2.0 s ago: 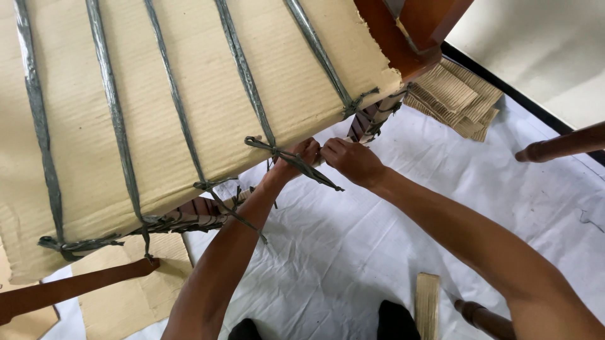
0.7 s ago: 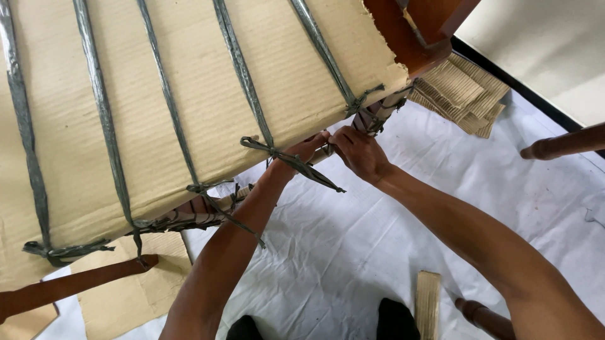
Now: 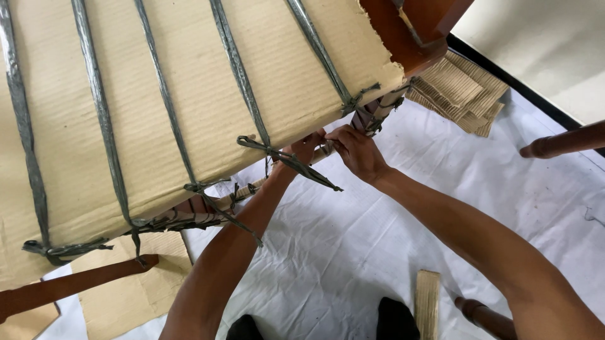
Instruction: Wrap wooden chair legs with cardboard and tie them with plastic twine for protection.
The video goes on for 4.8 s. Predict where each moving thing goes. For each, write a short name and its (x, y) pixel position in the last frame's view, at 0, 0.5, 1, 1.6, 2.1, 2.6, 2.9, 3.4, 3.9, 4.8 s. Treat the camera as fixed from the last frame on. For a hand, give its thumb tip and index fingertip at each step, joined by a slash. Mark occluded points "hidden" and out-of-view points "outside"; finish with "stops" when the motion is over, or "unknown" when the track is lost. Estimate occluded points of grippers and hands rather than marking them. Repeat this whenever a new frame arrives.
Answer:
left hand: (321, 130)/(323, 132) (325, 132)/(328, 140) (324, 142)/(323, 132) (309, 133)/(304, 136) (317, 135)/(319, 129) (329, 139)/(325, 137) (319, 132)/(317, 135) (320, 135)/(321, 131) (306, 125)/(305, 126) (328, 132)/(330, 138)
right hand: (333, 144)/(330, 136) (332, 139)/(334, 137) (333, 140)/(334, 145) (337, 144)/(340, 144) (331, 120)/(334, 121) (324, 108)/(331, 120) (331, 137)/(327, 133) (325, 135)/(326, 140) (329, 138)/(326, 145) (328, 143)/(335, 137)

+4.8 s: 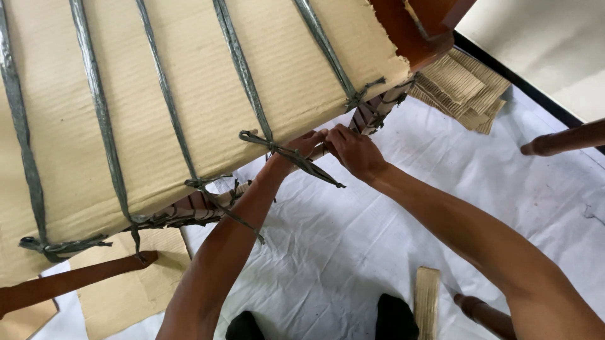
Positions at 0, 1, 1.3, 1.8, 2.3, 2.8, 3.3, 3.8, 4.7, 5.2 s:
thin dark plastic twine piece: (325, 143) (324, 142) (326, 144) (324, 132) (326, 136) (323, 138) (319, 138) (319, 140) (323, 144) (311, 147)
left hand: (326, 132)/(328, 138) (319, 134)/(317, 132) (325, 138)/(320, 133) (322, 137)/(321, 137) (323, 140)/(319, 136) (322, 138)/(316, 137) (314, 137)/(311, 136) (318, 142)/(314, 141) (315, 141)/(309, 141) (325, 176)/(324, 165)
right hand: (326, 144)/(333, 138) (335, 158)/(338, 157) (333, 160)/(334, 158) (328, 139)/(330, 137) (327, 131)/(331, 133) (325, 137)/(324, 138) (324, 138)/(319, 141) (325, 139)/(320, 143) (329, 151)/(331, 154) (342, 165)/(341, 148)

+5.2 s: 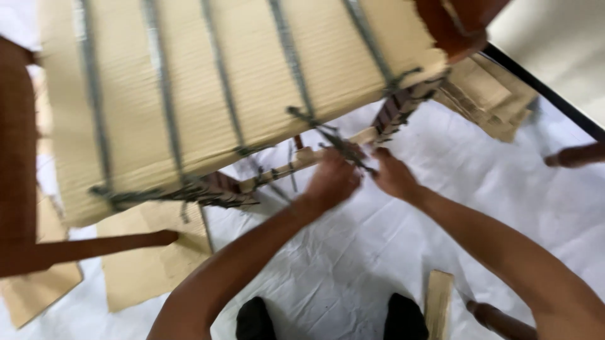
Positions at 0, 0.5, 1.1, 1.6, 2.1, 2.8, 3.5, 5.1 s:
left hand: (356, 180)/(356, 169) (245, 278)/(251, 266) (238, 296)/(228, 281) (229, 295)/(223, 285) (232, 295)/(226, 285) (226, 296)/(221, 286) (196, 186)/(159, 163) outside
right hand: (372, 171)/(374, 154) (373, 168)/(371, 156) (351, 184)/(353, 179) (367, 185)/(367, 178) (401, 144)/(405, 130) (395, 136)/(400, 113) (375, 130)/(384, 116) unknown

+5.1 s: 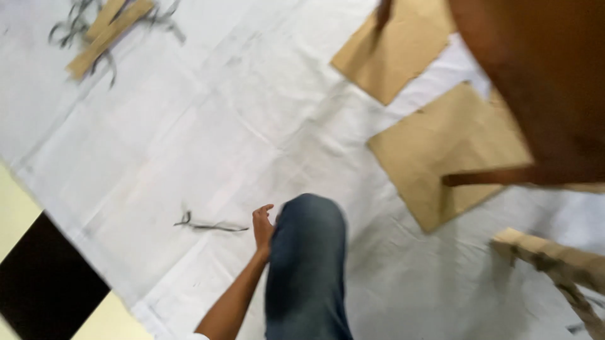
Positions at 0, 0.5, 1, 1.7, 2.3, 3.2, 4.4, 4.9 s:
short knotted dark twine scrap: (206, 225) (229, 203) (298, 174) (322, 190) stops
long dark plastic twine strand: (168, 19) (168, 19) (168, 19) (168, 19) (168, 19) (168, 19) outside (322, 64)
left hand: (278, 216)/(272, 207) (230, 202)/(229, 210) (296, 190)/(292, 191) (292, 206)/(269, 199) (273, 194)/(239, 208) (263, 184)/(231, 230) (252, 200)/(228, 237) unknown

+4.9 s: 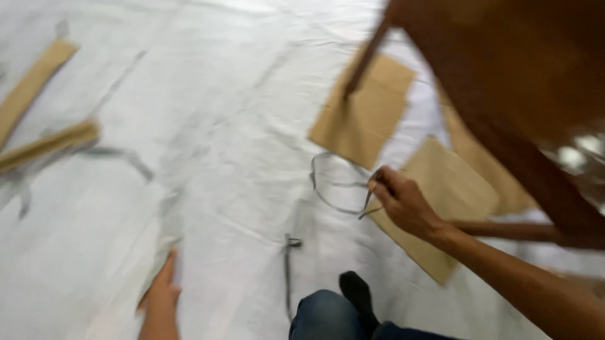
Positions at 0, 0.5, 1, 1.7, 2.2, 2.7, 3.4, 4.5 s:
long dark plastic twine strand: (340, 198) (423, 302) (436, 301) (536, 336) outside outside outside outside
right hand: (373, 182)/(379, 186) (473, 319)/(475, 321) (481, 299)/(477, 303) outside outside outside outside outside

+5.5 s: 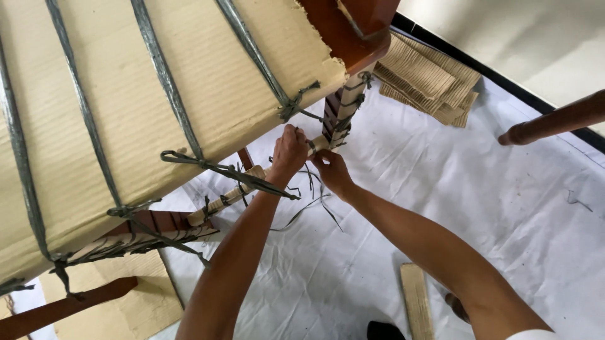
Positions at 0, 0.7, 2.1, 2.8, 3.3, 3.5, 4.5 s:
long dark plastic twine strand: (320, 189) (316, 173) (324, 175) (322, 185) (323, 185) (324, 187) (315, 170)
left hand: (302, 130)/(298, 133) (282, 126)/(286, 128) (320, 137)/(322, 137) (307, 139)/(303, 145) (312, 137)/(309, 140) (313, 138)/(307, 147) (295, 132)/(293, 131)
right hand: (312, 158)/(309, 156) (317, 164)/(314, 168) (312, 150)/(311, 145) (316, 153)/(313, 143) (317, 148)/(318, 144) (317, 149)/(317, 144) (318, 169)/(318, 167)

